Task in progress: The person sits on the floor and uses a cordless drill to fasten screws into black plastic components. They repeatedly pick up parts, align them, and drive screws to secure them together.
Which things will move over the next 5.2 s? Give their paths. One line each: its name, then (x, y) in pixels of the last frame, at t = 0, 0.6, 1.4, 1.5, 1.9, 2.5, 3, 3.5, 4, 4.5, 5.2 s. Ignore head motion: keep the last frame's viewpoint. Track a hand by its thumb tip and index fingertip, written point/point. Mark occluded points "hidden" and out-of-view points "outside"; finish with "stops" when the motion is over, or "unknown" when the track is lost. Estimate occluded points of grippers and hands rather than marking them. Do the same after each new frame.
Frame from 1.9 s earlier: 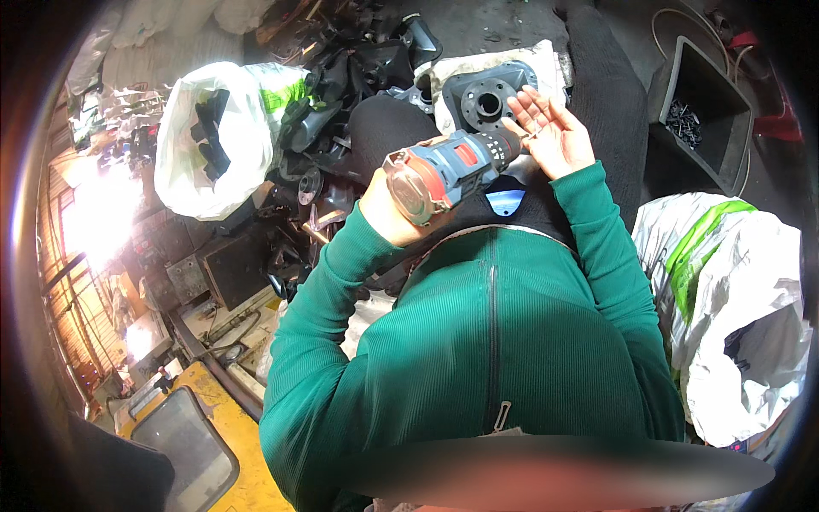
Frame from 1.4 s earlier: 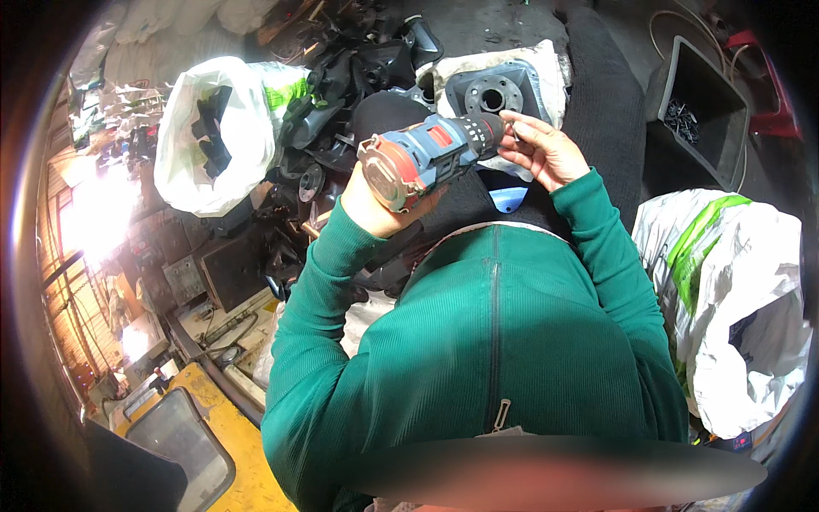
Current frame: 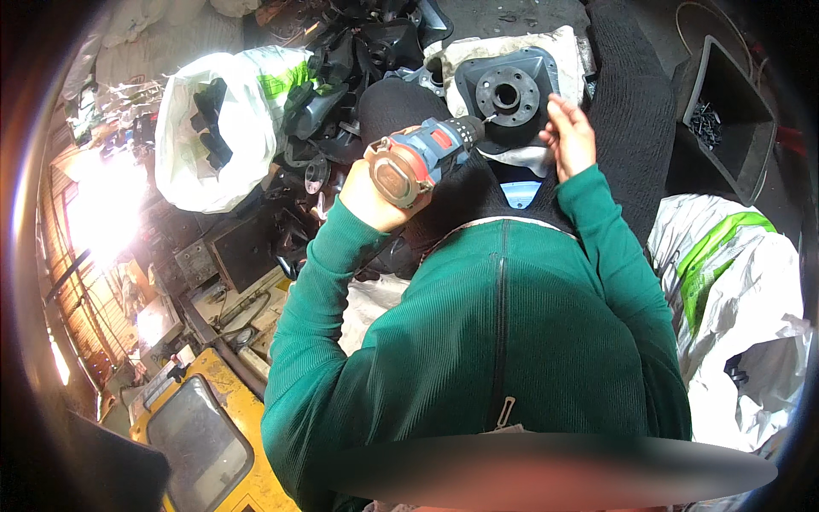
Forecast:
blue and red cordless drill: (422, 155) (451, 136) (434, 138) (439, 153) (458, 180) (448, 175) (441, 130) (470, 128) (475, 140) (423, 139) (404, 168)
left hand: (429, 197)/(423, 148) (448, 164)/(449, 115) (448, 180)/(437, 134) (458, 198)/(451, 143) (467, 228)/(470, 173) (452, 227)/(455, 174) (444, 175)/(446, 134) (464, 166)/(465, 114) (469, 162)/(471, 127) (435, 173)/(434, 143) (431, 189)/(423, 167)
right hand: (550, 107)/(547, 100) (526, 93)/(525, 97) (568, 87)/(550, 81) (568, 103)/(552, 81) (567, 149)/(542, 100) (553, 147)/(523, 93) (524, 84)/(524, 74) (518, 93)/(521, 86) (517, 97)/(523, 97) (626, 87)/(628, 82) (618, 105)/(620, 103)

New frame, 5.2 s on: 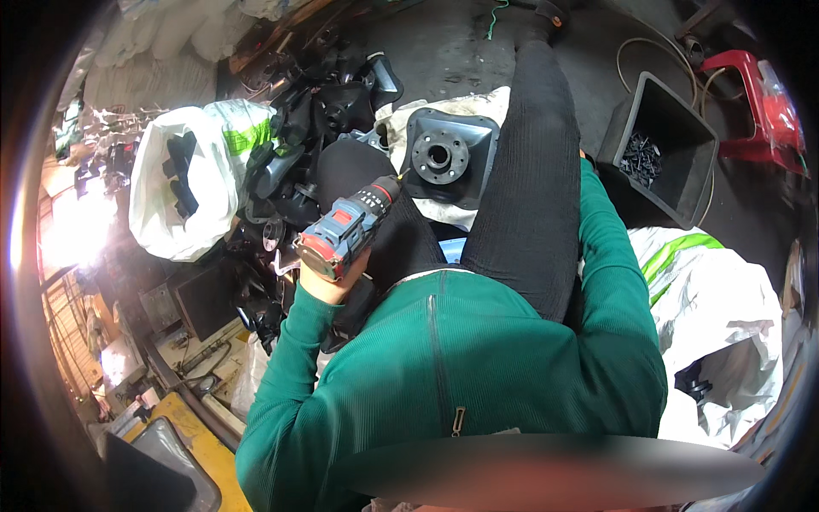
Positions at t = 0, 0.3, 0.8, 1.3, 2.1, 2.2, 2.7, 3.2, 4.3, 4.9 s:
blue and red cordless drill: (346, 230) (344, 222) (379, 211) (378, 214) (389, 167) (395, 165) (399, 184) (409, 166) (390, 265) (390, 265)
black plastic horn with round flange: (448, 156) (448, 156) (448, 156) (448, 156) (456, 145) (456, 144) (453, 144) (455, 138) (267, 266) (288, 239)
left hand: (369, 248)/(361, 229) (364, 245)/(359, 227) (381, 263)/(377, 231) (376, 258)/(381, 220) (392, 198)/(394, 163) (394, 192)/(398, 160) (412, 184)/(416, 141) (411, 196)/(409, 164) (275, 293)/(278, 299) (261, 255)/(270, 260)
right hand: (559, 151)/(561, 149) (573, 156)/(577, 155) (519, 170)/(506, 158) (489, 175)/(476, 170) (464, 149)/(464, 133) (463, 152)/(463, 136) (453, 167)/(454, 147) (458, 152)/(461, 137) (347, 212)/(318, 180) (771, 247)/(779, 249)

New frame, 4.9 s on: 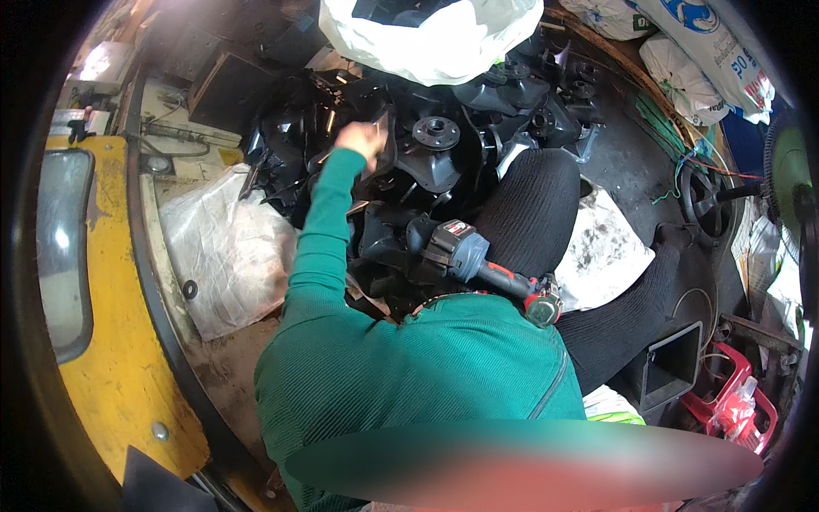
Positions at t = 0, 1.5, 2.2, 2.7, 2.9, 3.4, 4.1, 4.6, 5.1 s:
black square plastic horn: (379, 138) (637, 171) (610, 243) (613, 256) stops
round black perforated flange: hidden (693, 362) (600, 250) (616, 258) stops
left hand: (395, 129)/(391, 141) (614, 106)/(620, 96) (598, 236)/(601, 224) (599, 201)/(602, 179) (586, 190)/(589, 168) (575, 200)/(583, 175) (576, 201)/(582, 178) (586, 205)/(591, 187) (638, 320)/(654, 316)
right hand: (677, 460)/(678, 465) (696, 374)/(696, 366) (607, 253)/(606, 249) (657, 333)/(661, 328) (612, 301)/(611, 300) (599, 281)/(601, 279) (614, 291)/(611, 292) (635, 316)/(636, 310) (641, 312)/(638, 295)

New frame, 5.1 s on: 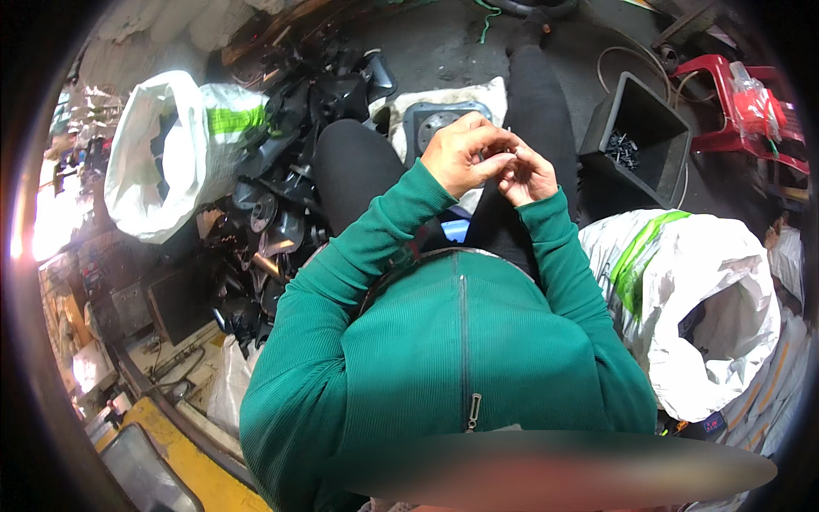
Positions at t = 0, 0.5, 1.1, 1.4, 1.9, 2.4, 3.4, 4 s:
blue and red cordless drill: (412, 250) (412, 250) (412, 250) (412, 250) (412, 250) (344, 217) (361, 222) (362, 153)
black square plastic horn: (442, 124) (442, 124) (442, 124) (442, 124) (442, 124) (442, 124) (442, 124) (448, 143)
handful of screws: (530, 155) (473, 186) (460, 193) (464, 189) (468, 183) (479, 171) (465, 174) hidden
left hand: (504, 163)/(514, 140) (460, 186)/(464, 173) (446, 183)/(450, 169) (438, 173)/(443, 159) (392, 225)/(395, 181) (359, 236)/(364, 207) (365, 235)/(368, 188) (374, 184)/(365, 148)
right hand: (514, 148)/(494, 139) (469, 161)/(456, 164) (452, 180)/(436, 180) (456, 169)/(439, 171) (459, 161)/(451, 161) (469, 148)/(463, 143) (452, 151)/(446, 150) (455, 132)/(462, 141)

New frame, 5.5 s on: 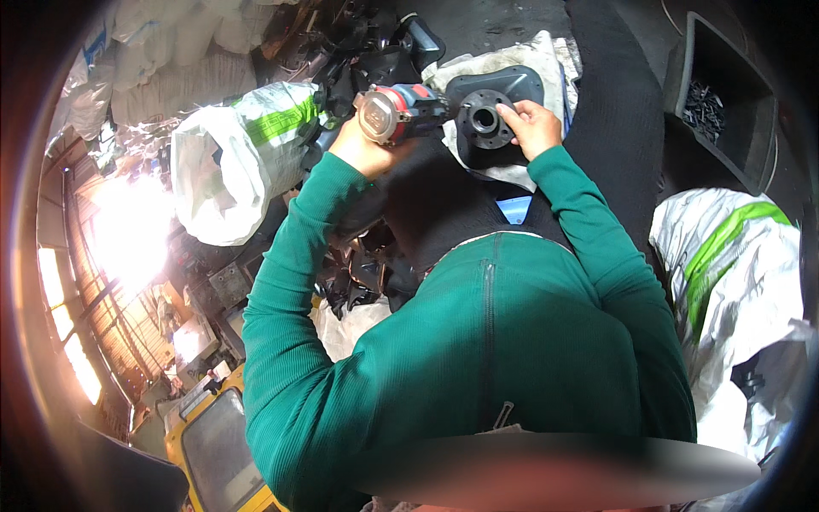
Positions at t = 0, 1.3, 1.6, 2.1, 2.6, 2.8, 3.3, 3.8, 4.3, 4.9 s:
blue and red cordless drill: (397, 113) (429, 214) (449, 240) (420, 237) (415, 226) (414, 229) (400, 198) (412, 155) (399, 129) (402, 128)
handful of screws: hidden hidden hidden (562, 168) (528, 178) (523, 181) hidden hidden hidden hidden
left hand: (407, 144)/(408, 108) (438, 242)/(429, 208) (451, 261)/(447, 214) (422, 245)/(433, 212) (430, 239)/(433, 193) (425, 240)/(432, 197) (416, 224)/(412, 192) (416, 189)/(412, 164) (410, 169)/(407, 136) (407, 167)/(410, 132)
right hand: (498, 109)/(506, 114) (505, 99)/(519, 108) (506, 98)/(521, 108) (552, 142)/(538, 131) (522, 147)/(506, 142) (515, 151)/(501, 148) (533, 140)/(522, 137) (517, 116)/(521, 120) (515, 118)/(520, 120) (513, 110)/(517, 114)

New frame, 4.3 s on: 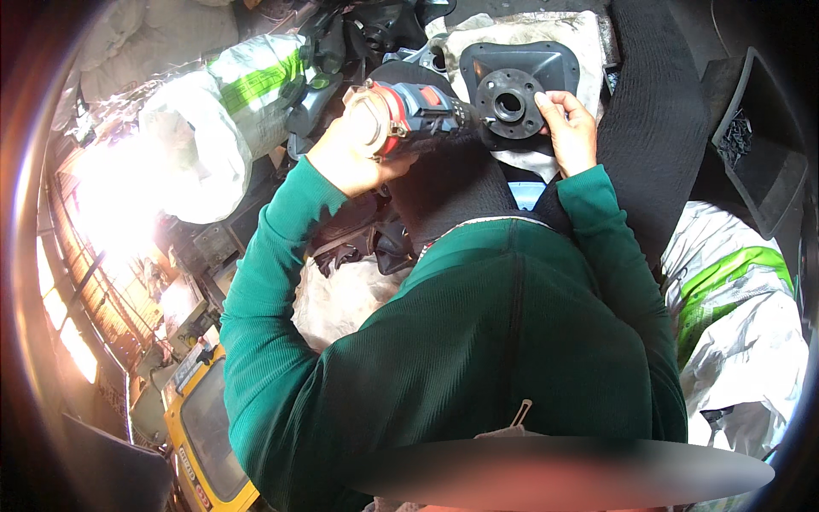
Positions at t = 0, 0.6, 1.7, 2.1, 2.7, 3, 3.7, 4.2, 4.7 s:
blue and red cordless drill: (403, 115) (409, 110) (444, 163) (453, 165) (469, 233) (462, 228) (426, 217) (430, 210) (458, 149)
handful of screws: hidden hidden hidden hidden (607, 149) (587, 159) (559, 174) (561, 169) hidden
left hand: (413, 160)/(411, 119) (409, 154)/(414, 112) (441, 196)/(444, 142) (451, 194)/(452, 145) (470, 253)/(497, 213) (464, 254)/(485, 207) (443, 248)/(446, 215) (443, 249)/(443, 207) (454, 193)/(458, 146)
right hand: (536, 100)/(540, 101) (536, 91)/(538, 95) (533, 85)/(536, 90) (536, 92)/(535, 97) (612, 107)/(595, 96) (598, 119)/(581, 108) (565, 151)/(546, 143) (556, 141)/(541, 132) (528, 126)/(531, 127)

